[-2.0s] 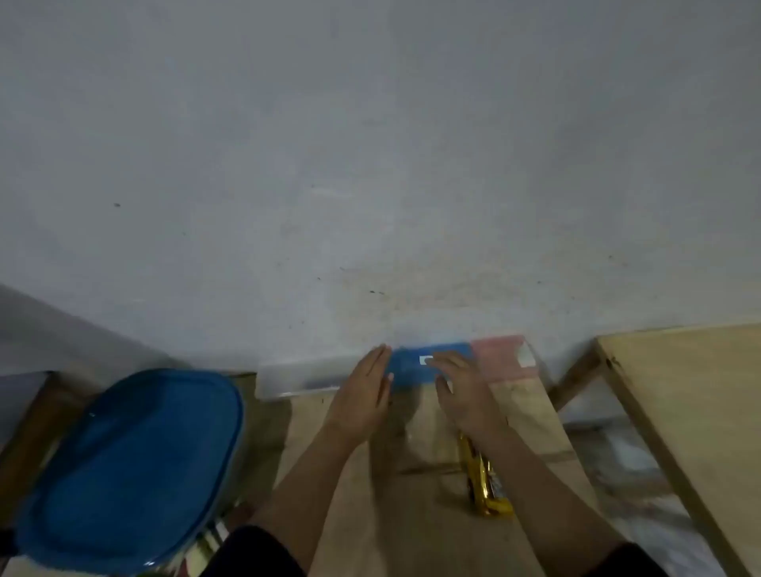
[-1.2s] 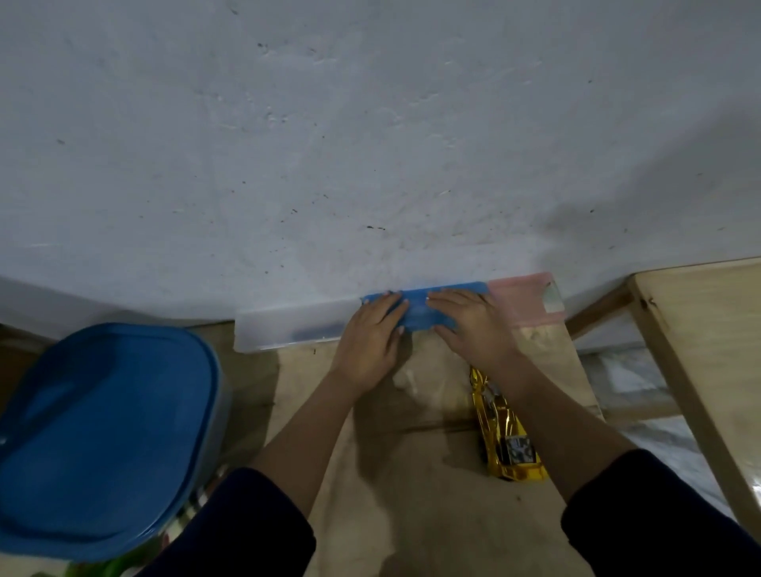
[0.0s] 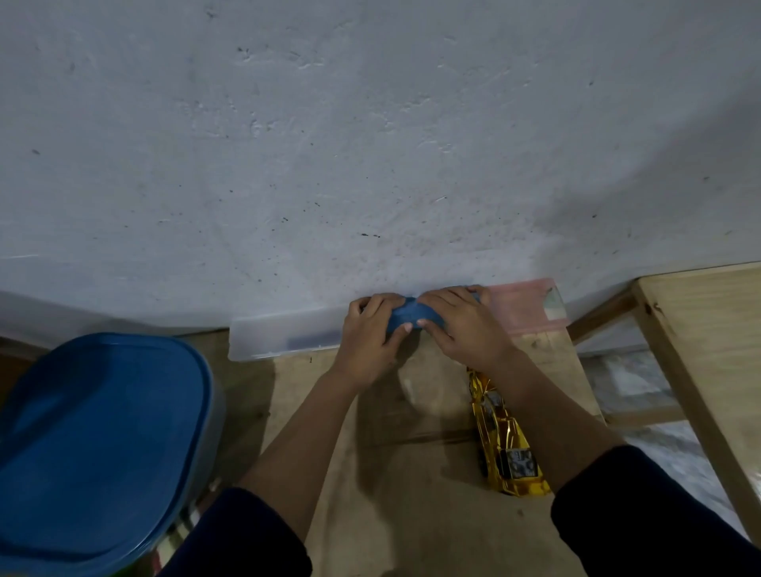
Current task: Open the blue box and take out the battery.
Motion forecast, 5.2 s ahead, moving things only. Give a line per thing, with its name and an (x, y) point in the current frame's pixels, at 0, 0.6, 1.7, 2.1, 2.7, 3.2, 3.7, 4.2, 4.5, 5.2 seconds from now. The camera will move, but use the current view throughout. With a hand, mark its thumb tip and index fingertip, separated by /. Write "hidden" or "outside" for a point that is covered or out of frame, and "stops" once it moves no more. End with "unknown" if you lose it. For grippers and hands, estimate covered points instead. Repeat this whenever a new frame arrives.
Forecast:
blue plastic box: (419, 313) (416, 312) (423, 317) stops
bunch of three batteries: hidden hidden (419, 328) (419, 328) (419, 328) (419, 328) (411, 335) (395, 342) (382, 353) (380, 356)
left hand: (410, 320)/(403, 298) (406, 319)/(399, 296) (415, 341)/(401, 299) (401, 309)/(398, 293) (383, 296)/(387, 296) stops
right hand: (425, 317)/(423, 304) (424, 313)/(421, 303) (424, 301)/(420, 294) (426, 295)/(423, 285) (453, 339)/(457, 316) (454, 345)/(450, 315) (436, 351)/(418, 333) (407, 367)/(409, 333) (406, 368)/(401, 345) (381, 356)/(391, 348)

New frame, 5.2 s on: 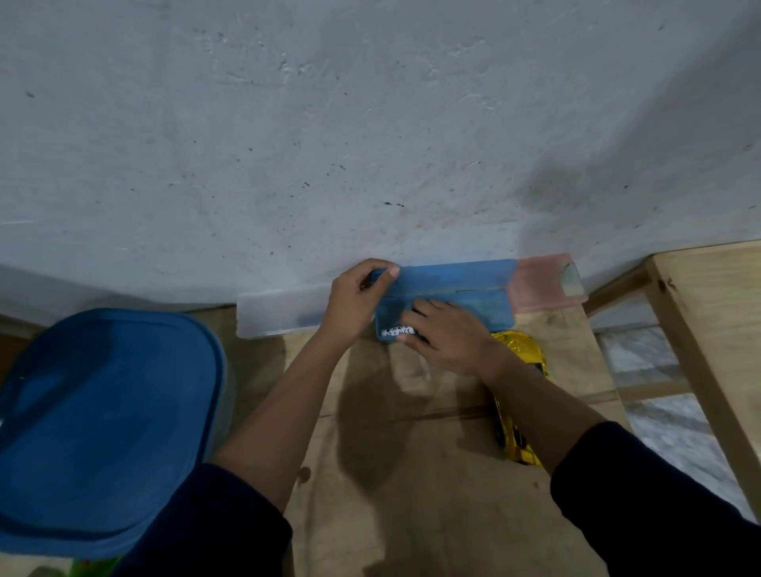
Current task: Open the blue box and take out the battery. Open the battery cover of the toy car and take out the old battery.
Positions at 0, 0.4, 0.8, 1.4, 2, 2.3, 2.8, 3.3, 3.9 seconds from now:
bunch of three batteries: (398, 332) (407, 329) (413, 358) (428, 356) (434, 341) stops
left hand: (394, 270)/(399, 270) (393, 268)/(398, 268) (393, 274)/(397, 265) (398, 288)/(397, 274) (395, 317)/(402, 308) (398, 308)/(406, 297) (312, 330)/(306, 306) (291, 338)/(235, 307) (283, 332)/(242, 305)
right hand: (397, 332)/(405, 325) (406, 331)/(414, 327) (411, 361)/(422, 353) (428, 341)/(427, 328) (453, 310)/(442, 303) (453, 309)/(439, 301) (363, 320)/(359, 315) (314, 329)/(307, 297) (322, 322)/(326, 298)

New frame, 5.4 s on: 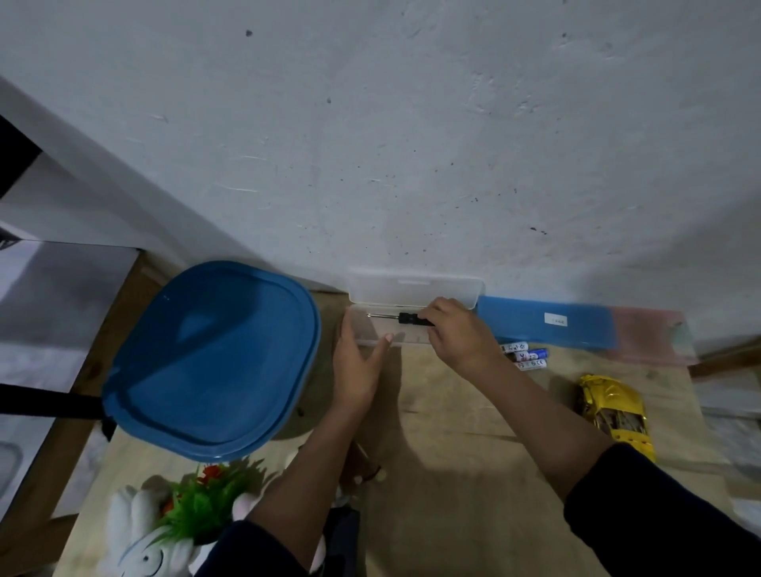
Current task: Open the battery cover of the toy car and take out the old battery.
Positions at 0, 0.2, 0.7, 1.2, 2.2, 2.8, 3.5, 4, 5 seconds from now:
clear plastic box: (413, 310) (413, 311) (414, 313) (409, 330) stops
black-handled screwdriver: (410, 318) (411, 319) (415, 320) (536, 342) (675, 495) (682, 505) stops
gold toy car: (616, 416) (616, 416) (616, 416) (629, 433) (653, 466) (673, 438) (700, 473) (746, 498) outside
black battery cover: hidden hidden hidden hidden hidden hidden (663, 421) (699, 434) (722, 374)
left hand: (391, 333)/(349, 303) (389, 333)/(350, 303) (386, 333)/(351, 304) (403, 329)/(367, 305) (651, 533)/(660, 447) (704, 542)/(685, 424) (668, 563)/(687, 378) outside/(701, 372) (666, 454)/(720, 338)
right hand: (430, 322)/(419, 307) (429, 322)/(417, 306) (435, 320)/(427, 310) (553, 360)/(552, 349) (702, 519)/(688, 508) (678, 375)/(653, 348) (638, 333)/(631, 268) (718, 328)/(716, 272) outside

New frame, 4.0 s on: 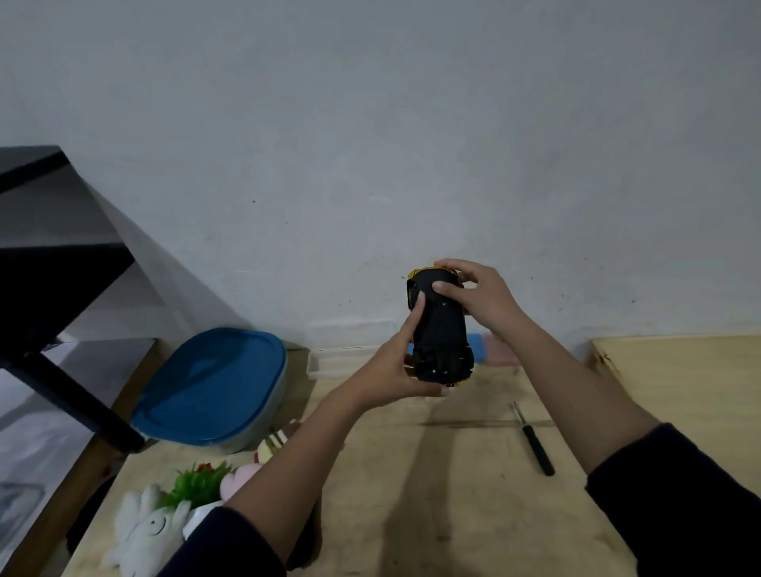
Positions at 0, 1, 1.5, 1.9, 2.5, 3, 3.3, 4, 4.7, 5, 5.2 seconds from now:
black-handled screwdriver: (533, 440) (533, 440) (533, 440) (532, 416) (448, 297) (446, 302) (442, 304) (431, 285) (421, 273) (426, 272) (428, 269)
gold toy car: (438, 326) (458, 308) (464, 326) (458, 325) (407, 300) (404, 307) (403, 312) (394, 304) (398, 298) (401, 303) (405, 300)
black battery cover: (441, 324) (460, 308) (466, 327) (461, 326) (409, 302) (407, 310) (403, 315) (396, 306) (399, 299) (403, 303) (407, 300)
left hand: (451, 390)/(423, 291) (455, 355)/(452, 292) (466, 370)/(462, 312) (461, 368)/(455, 310) (420, 340)/(405, 289) (418, 346)/(403, 295) (408, 349)/(404, 297) (398, 339)/(392, 290) (403, 334)/(396, 285) (407, 338)/(400, 288) (408, 335)/(403, 285)
right hand: (435, 280)/(433, 263) (461, 268)/(463, 249) (523, 390)/(533, 389) (524, 414)/(531, 423) (447, 305)/(442, 308) (446, 307)/(441, 311) (445, 306)/(440, 310) (423, 274)/(432, 272) (422, 267)/(416, 262) (430, 270)/(428, 272) (434, 258)/(433, 257)

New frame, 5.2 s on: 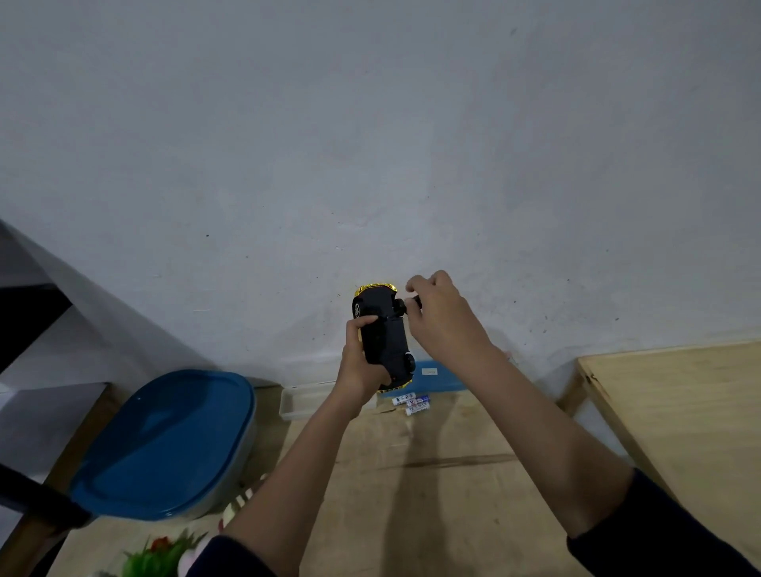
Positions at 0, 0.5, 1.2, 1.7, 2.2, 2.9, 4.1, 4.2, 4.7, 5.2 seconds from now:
black-handled screwdriver: (405, 307) (405, 306) (407, 304) (401, 308) (400, 301) (382, 311) (411, 333) (445, 360) (499, 437) hidden
gold toy car: (383, 337) (381, 329) (375, 329) (379, 334) (375, 330) (367, 333) (340, 352) (346, 361) (397, 379) (394, 375)
black battery cover: (384, 338) (382, 331) (376, 331) (380, 335) (376, 330) (367, 333) (340, 352) (347, 362) (400, 375) (396, 371)
left hand: (387, 379)/(379, 322) (385, 375)/(376, 316) (384, 372)/(368, 316) (382, 379)/(371, 321) (383, 349)/(367, 314) (373, 353)/(357, 318) (348, 372)/(330, 337) (353, 383)/(336, 348) (397, 403)/(390, 365) (393, 397)/(388, 362)
right hand: (411, 293)/(411, 291) (409, 286)/(414, 287) (397, 295)/(411, 296) (404, 284)/(412, 285) (398, 296)/(391, 293) (385, 295)/(399, 306) (420, 335)/(414, 324) (453, 365)/(451, 357) (511, 458)/(507, 447) (425, 378)/(425, 370)

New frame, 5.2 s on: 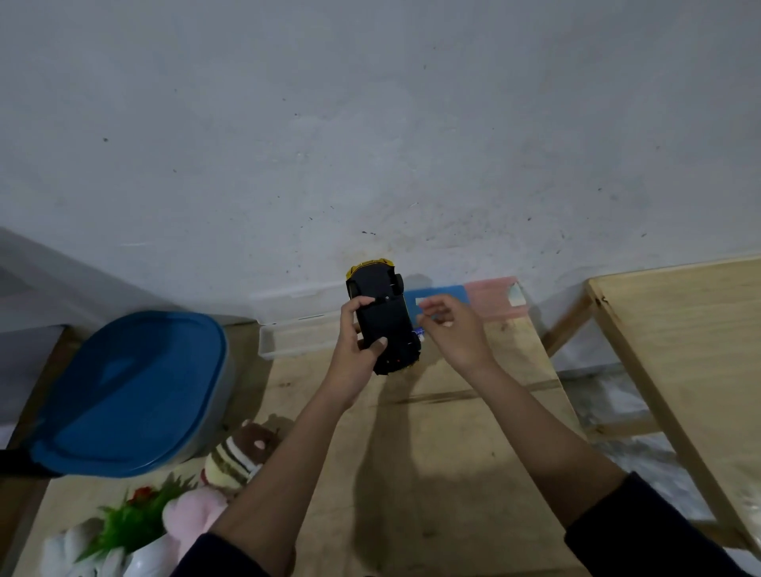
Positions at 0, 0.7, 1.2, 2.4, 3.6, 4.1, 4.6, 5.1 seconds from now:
gold toy car: (383, 315) (375, 315) (364, 318) (327, 331) (372, 325) stops
black battery cover: (384, 318) (373, 320) (372, 319) (424, 404) (422, 415) stops
blue and white battery: hidden hidden hidden (323, 322) (377, 317) (392, 304) hidden hidden
left hand: (383, 339)/(375, 302) (375, 339)/(367, 293) (371, 342)/(349, 288) (341, 355)/(312, 304) (383, 353)/(362, 294) (381, 354)/(353, 297) (381, 355)/(357, 294) (386, 359)/(360, 293)
right hand: (419, 317)/(419, 307) (389, 299)/(392, 295) (383, 292)/(384, 293) (433, 405)/(439, 391) (401, 309)/(394, 318) (402, 296)/(398, 289) (372, 327)/(374, 283) (364, 337)/(373, 281)

